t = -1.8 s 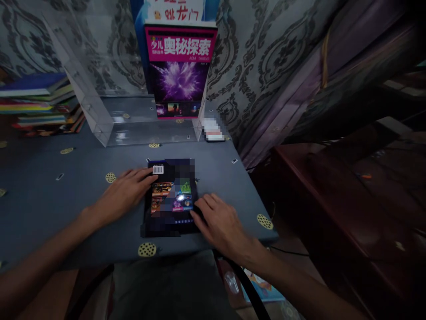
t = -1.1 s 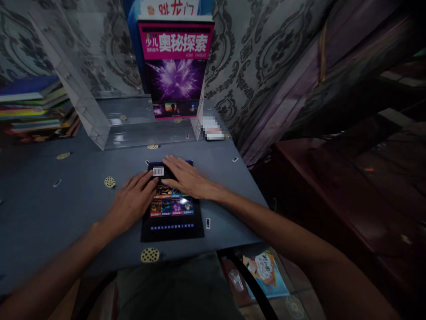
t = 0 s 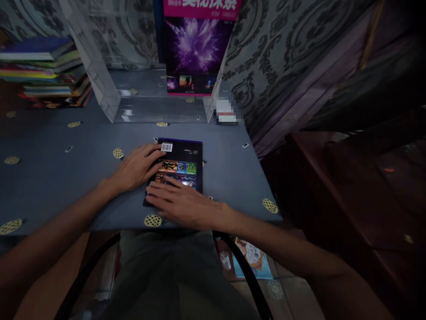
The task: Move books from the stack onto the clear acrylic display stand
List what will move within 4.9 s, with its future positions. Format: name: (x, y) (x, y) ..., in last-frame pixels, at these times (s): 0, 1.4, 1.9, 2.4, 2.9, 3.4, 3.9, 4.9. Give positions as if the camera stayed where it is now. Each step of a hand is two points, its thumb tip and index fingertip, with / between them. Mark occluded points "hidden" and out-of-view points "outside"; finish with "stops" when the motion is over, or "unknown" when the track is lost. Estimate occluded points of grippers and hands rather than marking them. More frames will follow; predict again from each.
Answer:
dark blue military and sports book: (176, 172) (175, 174) (175, 172) (195, 129) (170, 160) (174, 161) (171, 160) (170, 160)
left hand: (161, 163)/(165, 155) (161, 161)/(164, 150) (168, 159)/(169, 149) (177, 122)/(181, 103) (143, 149)/(152, 154) (152, 154)/(159, 153) stops
right hand: (157, 210)/(145, 201) (186, 183)/(184, 160) (186, 183)/(185, 157) (210, 141)/(202, 139) (196, 166)/(182, 163) (156, 145)/(156, 133) (185, 153)/(188, 136) (183, 148)/(181, 136)

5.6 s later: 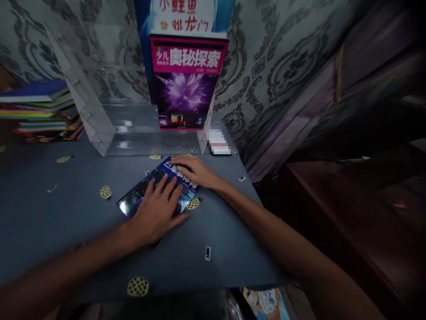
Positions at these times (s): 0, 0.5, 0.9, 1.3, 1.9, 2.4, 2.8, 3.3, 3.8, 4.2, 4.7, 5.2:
dark blue military and sports book: (158, 194) (159, 194) (158, 195) (160, 195) (161, 198) (163, 203) (162, 204) (164, 205) (162, 197) (161, 198) stops
left hand: (189, 212)/(183, 187) (187, 209)/(183, 187) (185, 207)/(180, 187) (183, 205)/(180, 190) (177, 203)/(176, 182) (173, 200)/(165, 186) (167, 191)/(163, 177) (165, 191)/(161, 175) (162, 185)/(155, 175) (158, 184)/(155, 173) (152, 180)/(152, 172) (182, 192)/(177, 170)
right hand: (177, 168)/(168, 164) (180, 166)/(169, 162) (192, 173)/(180, 171) (205, 180)/(191, 175) (206, 176)/(198, 169) (202, 179)/(194, 171) (194, 184)/(186, 174) (180, 237)/(178, 217) (177, 186)/(173, 173) (175, 207)/(173, 186) (178, 205)/(174, 184) (189, 161)/(182, 155)

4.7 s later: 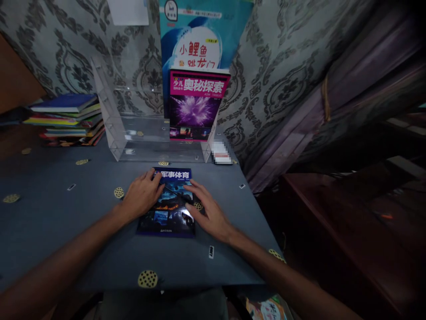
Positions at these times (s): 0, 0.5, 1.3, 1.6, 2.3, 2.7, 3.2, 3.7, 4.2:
dark blue military and sports book: (168, 200) (166, 200) (151, 196) (152, 196) (153, 199) (153, 199) (157, 195) stops
left hand: (161, 183)/(160, 176) (188, 195)/(183, 175) (181, 191)/(173, 190) (181, 189)/(174, 190) (136, 195)/(148, 184) (135, 201)/(146, 188) (150, 234)/(157, 200) (152, 227)/(161, 214) (154, 231)/(162, 217)
right hand: (186, 205)/(182, 187) (194, 167)/(189, 162) (194, 171)/(187, 169) (197, 167)/(190, 165) (189, 183)/(181, 179) (189, 183)/(181, 178) (188, 183)/(181, 174) (176, 202)/(166, 198) (170, 231)/(161, 233)

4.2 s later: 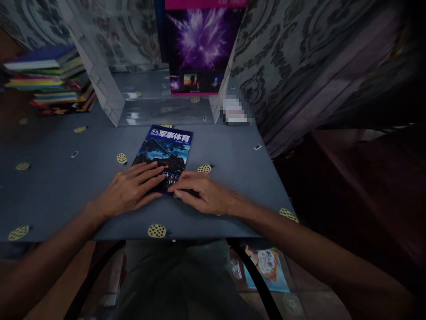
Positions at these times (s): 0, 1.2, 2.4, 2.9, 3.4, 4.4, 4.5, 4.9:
dark blue military and sports book: (163, 158) (163, 156) (175, 89) outside (206, 4) (198, 41) stops
left hand: (160, 193)/(168, 180) (145, 144)/(144, 135) (148, 90)/(153, 78) outside (170, 19)/outside (170, 47)/(168, 24) (171, 47)/(169, 29) (172, 53)/(170, 47)
right hand: (175, 192)/(166, 194) (181, 156)/(184, 140) (206, 97)/(196, 98) outside (243, 8)/(231, 17) (230, 51)/(232, 31) (231, 50)/(232, 30) (232, 50)/(225, 36)

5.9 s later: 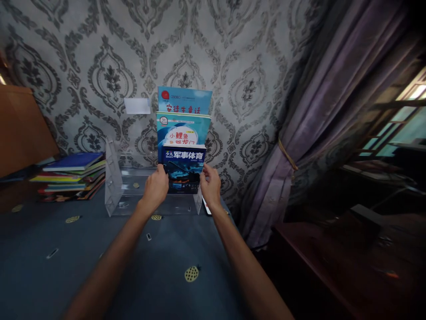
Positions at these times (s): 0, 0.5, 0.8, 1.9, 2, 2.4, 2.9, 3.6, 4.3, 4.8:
left hand: (165, 175)/(164, 172) (165, 174)/(162, 171) (165, 174)/(162, 170) (165, 175)/(163, 169) (165, 175)/(163, 169) (165, 175)/(163, 169) (164, 173)/(162, 170) (115, 175)/(116, 171) (90, 169)/(78, 160) (83, 168)/(80, 166)
right hand: (202, 173)/(200, 162) (203, 172)/(198, 163) (206, 170)/(202, 165) (198, 176)/(199, 173) (198, 176)/(199, 173) (198, 175)/(200, 169) (197, 174)/(203, 164) (200, 169)/(207, 159) (162, 234)/(153, 235) (162, 235)/(154, 238)

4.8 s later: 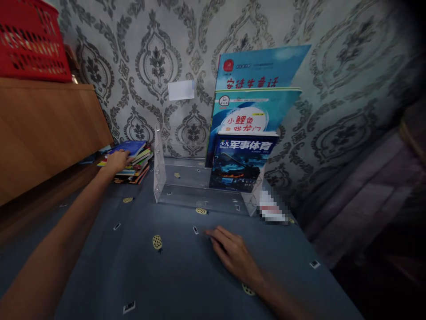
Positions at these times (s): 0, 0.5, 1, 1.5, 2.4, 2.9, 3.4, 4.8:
thin bright blue booklet: (130, 148) (125, 151) (126, 151) (124, 153) (115, 194) (130, 220) (145, 225) (224, 292)
left hand: (133, 157)/(129, 154) (131, 159)/(130, 155) (127, 159)/(129, 160) (122, 163)/(129, 156) (132, 201)/(132, 203) (154, 218)/(149, 218) (135, 214)/(124, 211) (183, 259)/(181, 264)
right hand: (213, 236)/(203, 236) (212, 239)/(203, 237) (213, 238)/(203, 237) (212, 237)/(204, 239) (211, 238)/(200, 236) (210, 239)/(200, 237) (210, 237)/(202, 235) (191, 284)/(186, 278)

